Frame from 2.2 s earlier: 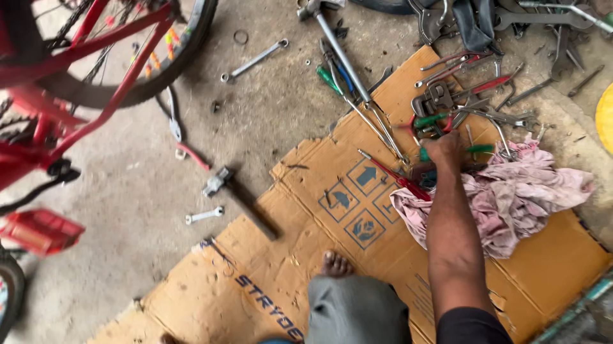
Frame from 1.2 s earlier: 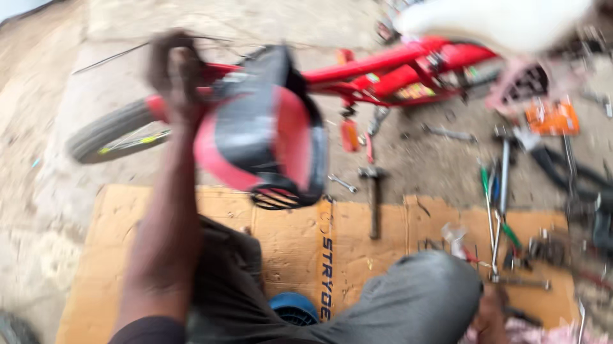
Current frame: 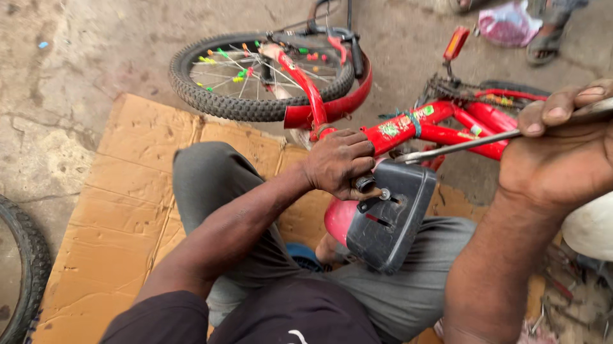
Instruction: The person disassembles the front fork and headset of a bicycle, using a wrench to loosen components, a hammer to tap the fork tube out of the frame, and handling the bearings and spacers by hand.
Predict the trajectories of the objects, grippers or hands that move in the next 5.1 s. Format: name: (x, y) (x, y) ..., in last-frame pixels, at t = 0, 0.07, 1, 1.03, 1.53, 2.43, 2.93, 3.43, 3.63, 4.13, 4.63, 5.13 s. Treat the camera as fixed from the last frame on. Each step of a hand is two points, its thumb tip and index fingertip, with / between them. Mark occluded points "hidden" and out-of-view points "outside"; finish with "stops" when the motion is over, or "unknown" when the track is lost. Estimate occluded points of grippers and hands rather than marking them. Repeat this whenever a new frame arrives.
red child's bicycle: (417, 122) (418, 126) (415, 105) (412, 104) (408, 80) (430, 120) (464, 115) (469, 100) (460, 142) (472, 100) (461, 113) (453, 89)
large steel open-ended wrench: (508, 137) (510, 141) (455, 90) (452, 86) (450, 52) (444, 107) (409, 141) (450, 143) (439, 176) (373, 183) (357, 223) (435, 192)
black and pink plastic bicycle basket: (383, 215) (383, 220) (400, 207) (400, 205) (395, 182) (407, 217) (396, 210) (410, 194) (400, 231) (416, 183) (414, 205) (412, 189)
metal headset locknut: (365, 183) (365, 183) (365, 183) (365, 183) (365, 183) hidden hidden (405, 178) (396, 207) (396, 215) (397, 219) (407, 176)
left hand: (374, 195)/(364, 168) (372, 202)/(365, 176) (396, 175)/(382, 148) (395, 173)/(382, 146) (391, 158)/(372, 105) (393, 207)/(410, 153) (382, 185)/(398, 164) (367, 62)/(368, 51) (368, 80)/(346, 73) (356, 56)/(357, 66) (356, 68)/(345, 75) (359, 91)/(352, 98)
right hand: outside/(595, 123) outside/(595, 127) (572, 0)/(531, 23) outside/(527, 13) outside (467, 16)/(495, 22) (398, 104)/(414, 101) (472, 113)/(482, 110) (485, 152)/(474, 146) (362, 199)/(353, 194) (305, 225)/(307, 224) (524, 188)/(467, 178)

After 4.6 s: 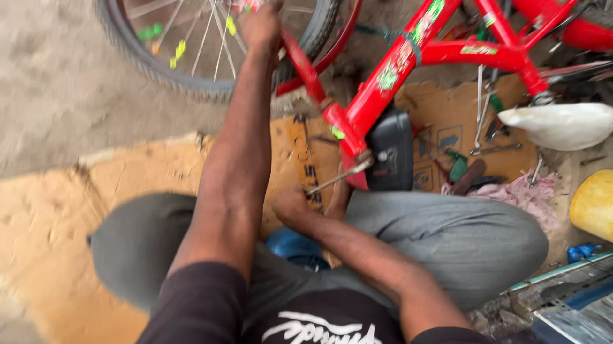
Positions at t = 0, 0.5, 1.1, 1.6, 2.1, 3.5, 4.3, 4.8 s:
red child's bicycle: (412, 46) (409, 32) (408, 37) (421, 45) (418, 53) (411, 43) (416, 51) (411, 55)
large steel open-ended wrench: (330, 182) (415, 158) (431, 96) (446, 108) (357, 177) (405, 132) (361, 170) (399, 146)
metal headset locknut: (364, 161) (371, 131) (371, 131) (380, 137) (378, 146) (365, 132) (370, 138) hidden
left hand: (271, 5)/(260, 17) (290, 46)/(283, 53) (351, 125)/(357, 135) (354, 116)/(361, 141) (351, 123)/(353, 134) (365, 133)/(361, 129) (351, 114)/(350, 130) (348, 139)/(348, 136)
right hand: (280, 203)/(283, 201) (502, 137)/(440, 131) (519, 64)/(485, 46) (523, 78)/(483, 73) (313, 225)/(320, 202) (449, 125)/(427, 127) (322, 220)/(325, 213) (376, 163)/(389, 136)

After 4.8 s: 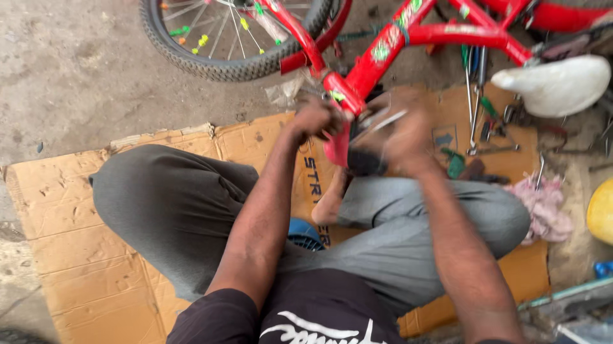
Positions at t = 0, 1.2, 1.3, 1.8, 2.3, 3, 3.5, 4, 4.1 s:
red child's bicycle: (397, 33) (391, 28) (385, 23) (391, 22) (387, 26) (400, 21) (398, 19) (399, 16) (399, 22)
large steel open-ended wrench: (381, 124) (375, 112) (332, 146) (319, 152) (288, 108) stops
metal headset locknut: hidden hidden (355, 115) (366, 115) (361, 125) (368, 129) (366, 122) (365, 119) (365, 124)
left hand: (342, 122)/(343, 120) (347, 102)/(345, 124) (321, 92)/(325, 105) (319, 84)/(319, 95) (331, 66)/(332, 67) (342, 67)/(339, 73) (344, 63)/(342, 70) (344, 61)/(338, 68) (341, 65)/(336, 69)
right hand: (360, 141)/(374, 116) (372, 127)/(368, 121) (295, 200)/(290, 189) (323, 181)/(323, 177) (362, 116)/(357, 134) (360, 139)/(358, 147) (361, 133)/(359, 144) (356, 126)/(354, 140) (355, 128)/(353, 142)

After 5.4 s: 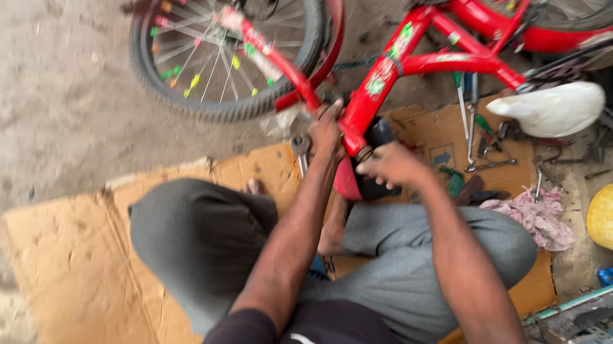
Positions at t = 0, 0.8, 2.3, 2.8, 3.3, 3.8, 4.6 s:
left hand: (336, 101)/(331, 104) (337, 99)/(334, 103) (335, 90)/(330, 95) (330, 92)/(328, 96) (331, 93)/(328, 97) (331, 94)/(325, 101) (335, 87)/(331, 91)
right hand: (364, 165)/(376, 160) (365, 164)/(376, 154) (358, 155)/(372, 144) (368, 149)/(368, 148) (362, 147)/(353, 160) (362, 151)/(364, 161) (372, 145)/(383, 136)

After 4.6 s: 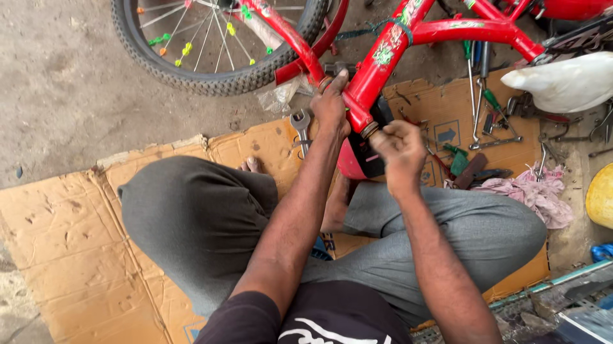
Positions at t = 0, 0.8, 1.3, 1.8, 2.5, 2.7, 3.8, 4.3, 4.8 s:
red child's bicycle: (400, 32) (419, 47) stops
black and pink plastic bicycle basket: (364, 148) (353, 149) (339, 146) (340, 146) (359, 156) (361, 154) (366, 163) (366, 144) (472, 144)
metal headset locknut: (374, 135) (366, 136) (353, 134) (363, 134) (395, 129) (388, 122) (387, 126) (396, 118) (374, 142)
left hand: (342, 73)/(338, 77) (320, 113)/(312, 115) (312, 116)/(307, 113) (309, 113)/(303, 122) (320, 133)/(313, 150) (315, 138)/(314, 159) (354, 159)/(346, 154) (365, 141)/(362, 136) (307, 113)/(316, 119)
right hand: (380, 135)/(391, 125) (370, 138)/(370, 132) (347, 141)/(357, 125) (367, 134)/(374, 122) (387, 126)/(396, 125) (377, 125)/(393, 114) (377, 126)/(390, 120) (386, 119)/(397, 113) (364, 145)/(379, 138)

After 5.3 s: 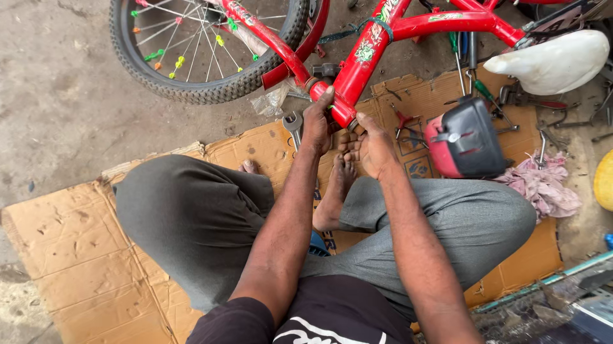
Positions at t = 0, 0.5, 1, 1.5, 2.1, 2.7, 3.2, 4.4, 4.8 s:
red child's bicycle: (380, 31) (401, 31) (396, 23) (399, 10) (399, 10) (406, 18) (412, 17) stops
large steel open-ended wrench: (297, 139) (297, 139) (297, 139) (323, 154) (352, 172) (408, 116) (433, 84) (426, 139) (388, 166)
left hand: (327, 88)/(338, 95) (339, 74)/(345, 82) (345, 64)/(345, 69) (300, 79)/(319, 82) (294, 78)/(320, 79) (306, 71)/(332, 61) (318, 75)/(350, 66) (319, 74)/(345, 70) (318, 73)/(339, 71)
right hand: (365, 113)/(351, 121) (367, 131)/(369, 137) (376, 144)/(387, 146) (331, 109)/(331, 110) (350, 166)/(348, 167) (418, 141)/(427, 132) (459, 111)/(461, 105) (436, 128)/(433, 130) (391, 174)/(387, 163)

